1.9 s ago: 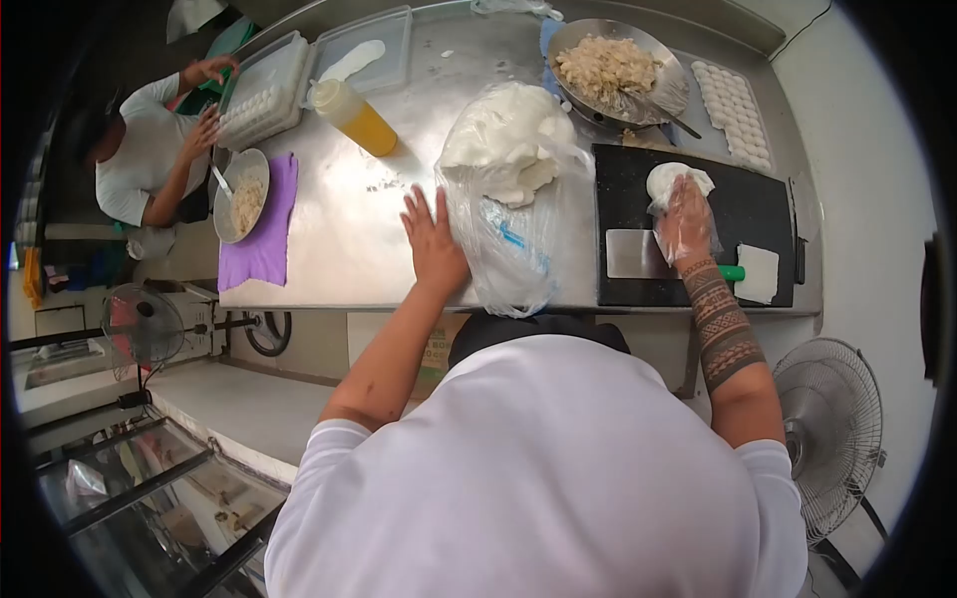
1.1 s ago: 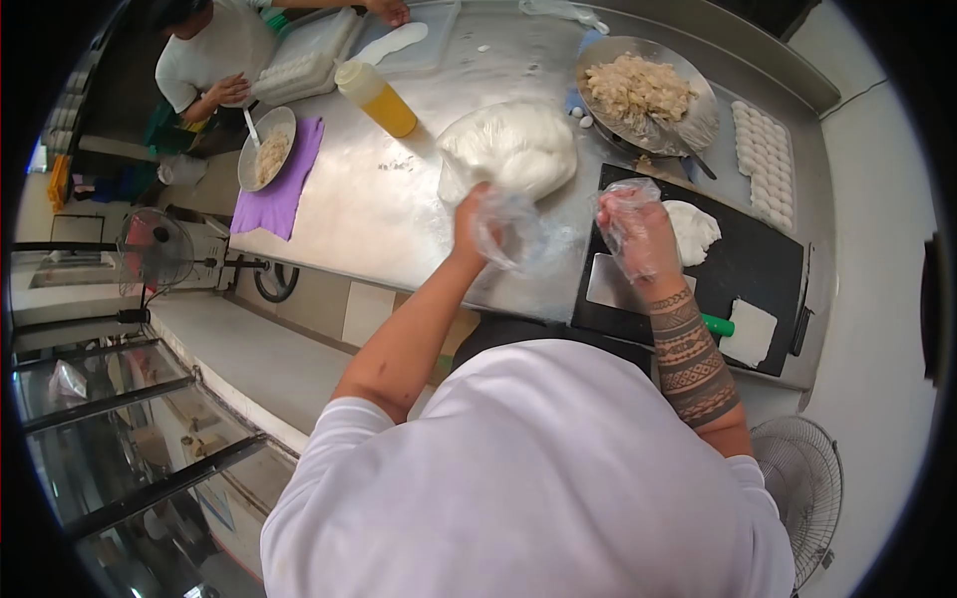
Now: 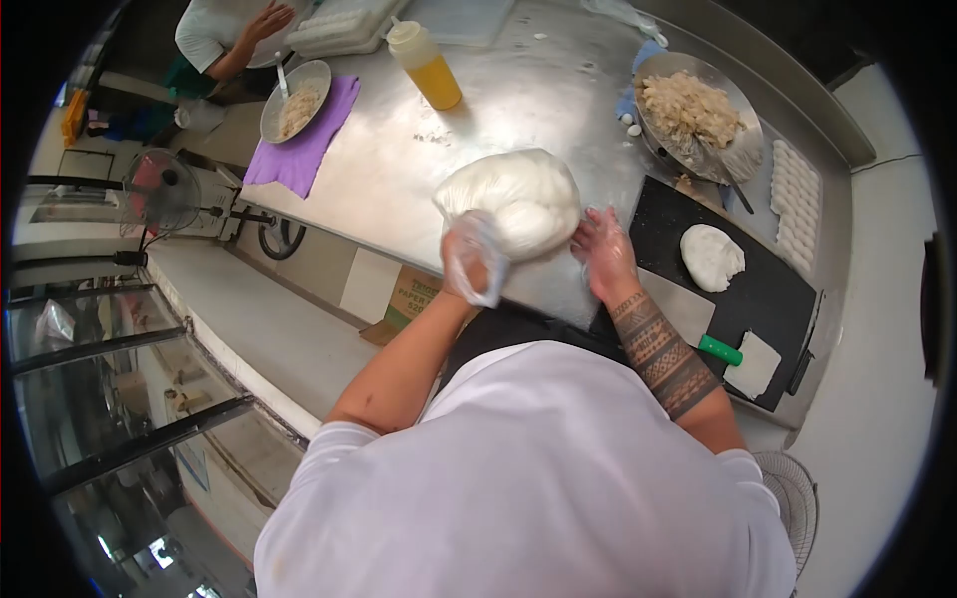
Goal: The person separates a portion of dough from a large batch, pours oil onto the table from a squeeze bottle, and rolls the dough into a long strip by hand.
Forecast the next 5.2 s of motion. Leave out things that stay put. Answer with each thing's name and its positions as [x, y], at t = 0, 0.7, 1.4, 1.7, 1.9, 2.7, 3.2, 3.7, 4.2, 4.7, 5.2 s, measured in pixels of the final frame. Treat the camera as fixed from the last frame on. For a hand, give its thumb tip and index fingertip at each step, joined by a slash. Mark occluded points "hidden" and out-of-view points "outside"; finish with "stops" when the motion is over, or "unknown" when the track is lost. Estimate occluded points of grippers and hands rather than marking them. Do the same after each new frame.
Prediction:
large dough batch in clear plastic bag: [511, 202] [523, 208] [558, 180] [555, 88] [557, 62] stops
small white dough portion: [712, 257] [712, 257] [712, 257] [712, 257] [712, 257] [704, 246] [708, 228] [713, 225] [611, 210] [502, 207] [515, 212]
squeeze bottle of yellow oil: [426, 67] [426, 67] [426, 67] [426, 67] [426, 67] [438, 127] [434, 289] [482, 291] [429, 234] [448, 93] [442, 84]
left hand: [488, 230]/[490, 228] [495, 186]/[517, 177] [508, 240]/[505, 213] [441, 181]/[436, 159] [428, 157]/[419, 133] [460, 134]/[437, 106] [451, 277]/[430, 258] [506, 280]/[484, 261] [448, 242]/[445, 192] [470, 120]/[422, 99] [526, 223]/[541, 199]
right hand: [607, 208]/[581, 209] [498, 210]/[522, 164] [524, 238]/[528, 190] [522, 117]/[527, 80] [529, 76]/[534, 40] [683, 254]/[734, 233] [702, 241]/[721, 214] [709, 241]/[727, 217] [601, 230]/[618, 197] [480, 218]/[499, 188] [504, 232]/[511, 208]

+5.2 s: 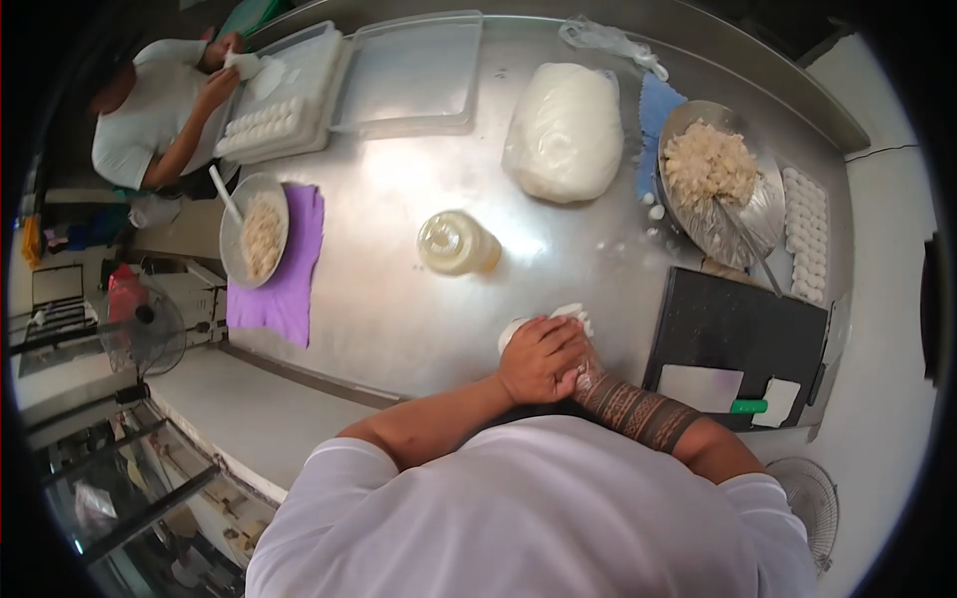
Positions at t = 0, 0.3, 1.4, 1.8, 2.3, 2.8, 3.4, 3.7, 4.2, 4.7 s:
small white dough portion: [546, 332] [544, 319] [523, 347] [537, 340] [532, 265] [552, 301] [536, 361] [532, 352] [525, 338] [541, 350]
left hand: [573, 372]/[585, 343] [577, 345]/[581, 316] [512, 385]/[518, 380] [541, 375]/[553, 355] [569, 290]/[574, 253] [540, 286]/[526, 248] [546, 355]/[539, 328] [515, 372]/[501, 315] [551, 389]/[571, 368] [569, 338]/[556, 289]
right hand: [539, 355]/[542, 329] [542, 336]/[541, 310] [519, 358]/[527, 326] [511, 346]/[505, 307] [517, 260]/[510, 220] [631, 283]/[627, 281] [529, 344]/[535, 325] [521, 344]/[528, 328] [519, 352]/[513, 316] [522, 330]/[521, 296]

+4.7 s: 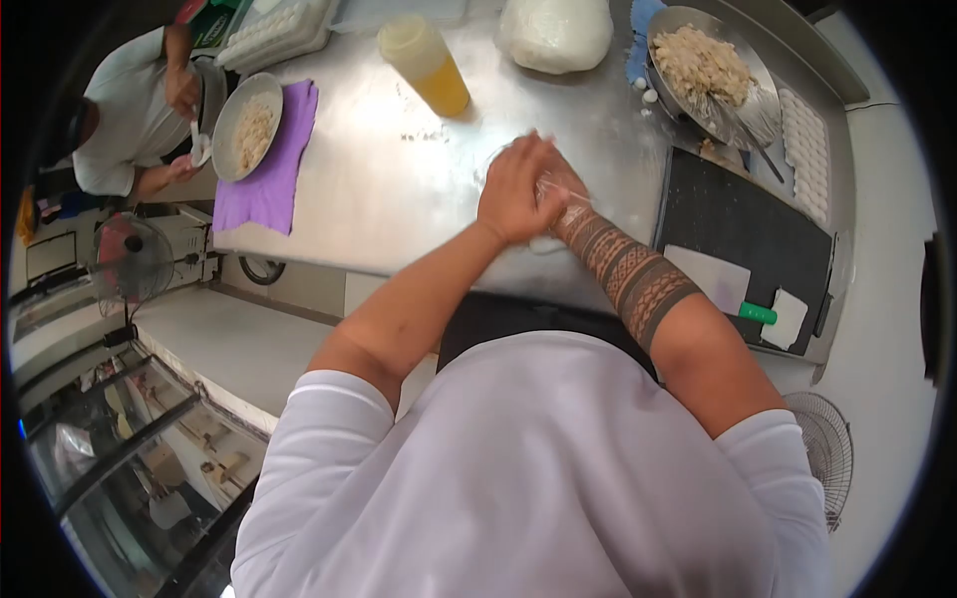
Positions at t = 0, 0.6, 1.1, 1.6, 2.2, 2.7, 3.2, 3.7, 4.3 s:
small white dough portion: [532, 202] [554, 237] [455, 180] [570, 157] [535, 243] [521, 225] [534, 205] [556, 244] [525, 218]
left hand: [563, 188]/[547, 138] [550, 261]/[535, 225] [455, 168]/[427, 175] [569, 171]/[547, 145] [539, 255]/[538, 218] [568, 272]/[590, 248] [581, 218]/[585, 184] [567, 234]/[554, 199] [529, 225]/[530, 196]
right hand: [513, 196]/[512, 163] [600, 280]/[607, 254] [618, 306]/[617, 281] [626, 265]/[624, 251] [530, 230]/[540, 204] [521, 241]/[524, 209] [533, 193]/[527, 155] [612, 223]/[607, 227] [514, 204]/[527, 182]

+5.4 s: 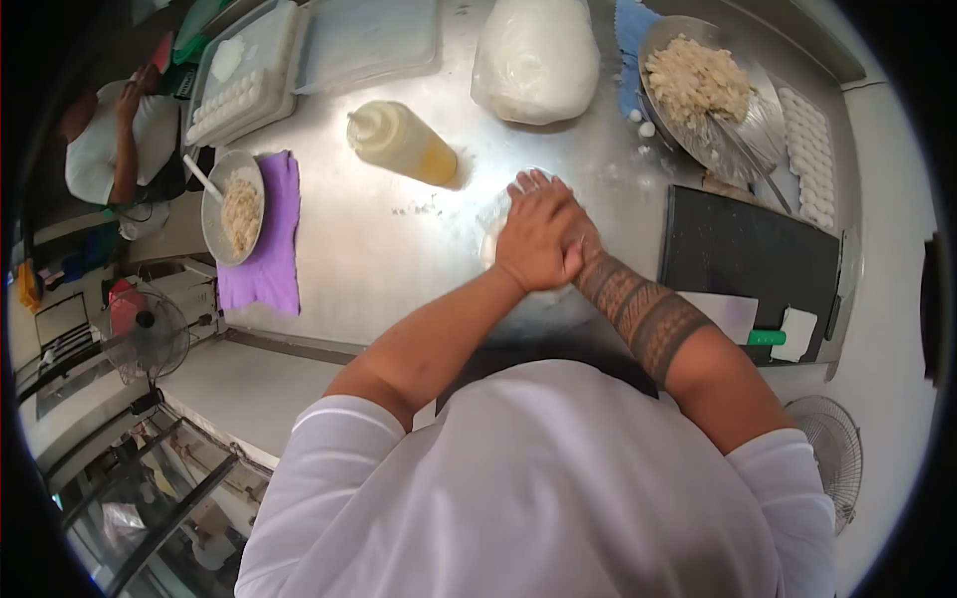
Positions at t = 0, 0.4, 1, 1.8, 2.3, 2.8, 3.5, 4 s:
small white dough portion: [526, 239] [548, 259] [537, 274] [515, 237] [530, 236] [557, 303] [542, 275] [527, 245]
left hand: [577, 238]/[572, 210] [558, 233]/[530, 192] [550, 274]/[549, 248] [567, 268]/[577, 245] [519, 119]/[524, 123] [542, 314]/[550, 278] [530, 288]/[499, 223] [584, 275]/[598, 247]
right hand: [532, 212]/[520, 179] [620, 224]/[607, 208] [531, 270]/[543, 237] [520, 247]/[511, 215] [517, 203]/[525, 170] [636, 234]/[593, 233] [517, 275]/[535, 255] [532, 247]/[526, 210]

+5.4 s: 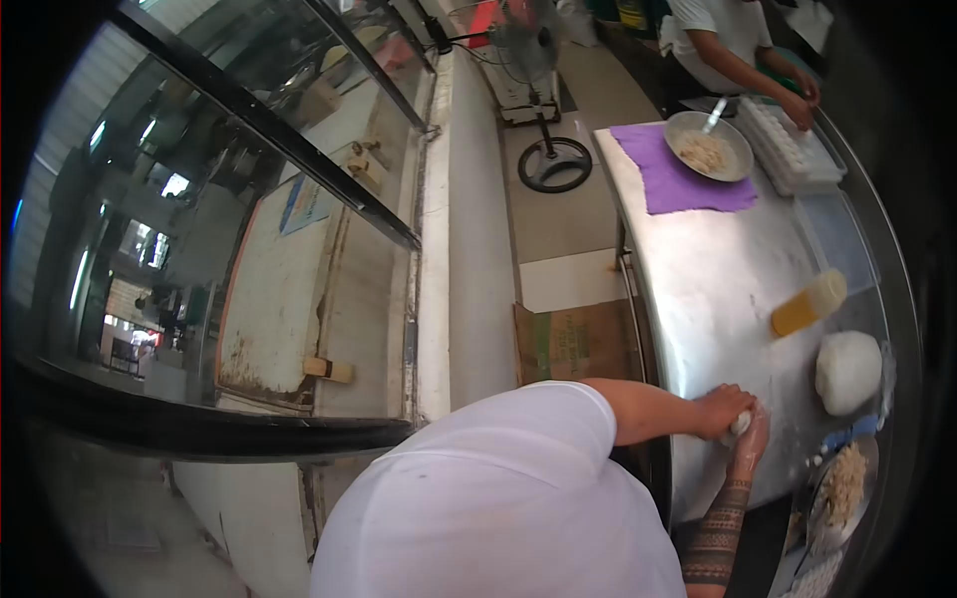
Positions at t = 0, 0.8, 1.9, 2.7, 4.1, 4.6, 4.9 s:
small white dough portion: [740, 422] [740, 401] [742, 441] [748, 425] [736, 449] [745, 415] [746, 414]
left hand: [730, 430]/[750, 409] [728, 448]/[746, 450] [719, 433]/[746, 426] [746, 433]/[777, 416] [723, 436]/[746, 443] [731, 431]/[761, 420] [750, 423]/[776, 425]
right hand: [759, 405]/[750, 397] [731, 402]/[748, 391] [777, 446]/[748, 447] [735, 408]/[750, 396] [770, 483]/[753, 457] [753, 405]/[764, 413] [719, 404]/[737, 401]

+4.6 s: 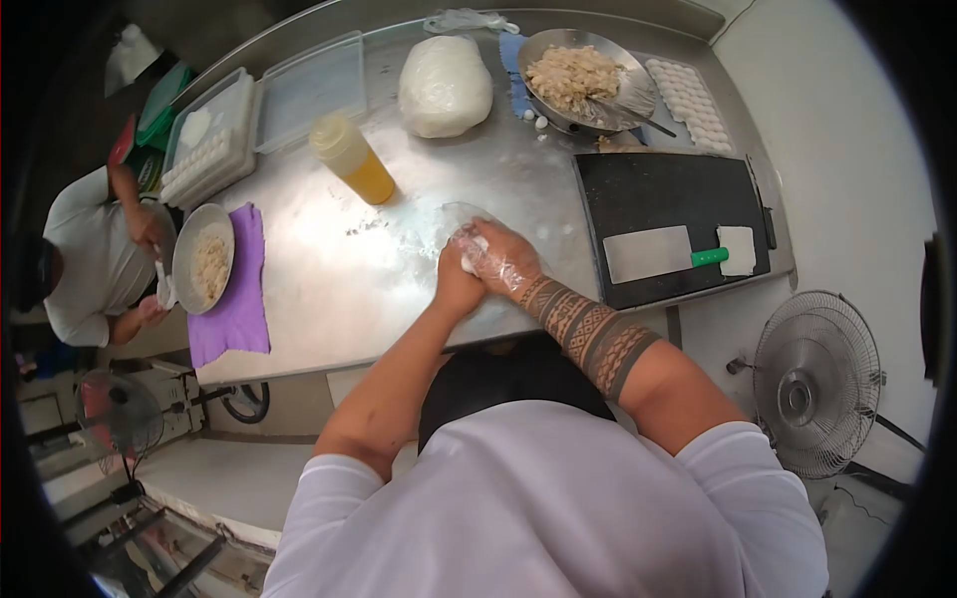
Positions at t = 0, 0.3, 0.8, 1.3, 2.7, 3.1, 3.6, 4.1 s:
small white dough portion: [476, 251] [474, 253] [472, 213] [489, 232] [472, 230] [489, 221] [518, 259] [481, 258]
left hand: [493, 267]/[483, 227] [483, 258]/[488, 220] [512, 226]/[522, 203] [492, 186]/[471, 161] [512, 244]/[521, 226] [517, 179]/[511, 167] [503, 279]/[503, 244] [488, 268]/[469, 227]
right hand: [463, 246]/[475, 221] [463, 282]/[460, 253] [480, 205]/[451, 189] [527, 185]/[518, 185] [473, 249]/[462, 217] [467, 204]/[464, 173] [577, 202]/[532, 215] [468, 249]/[477, 226]

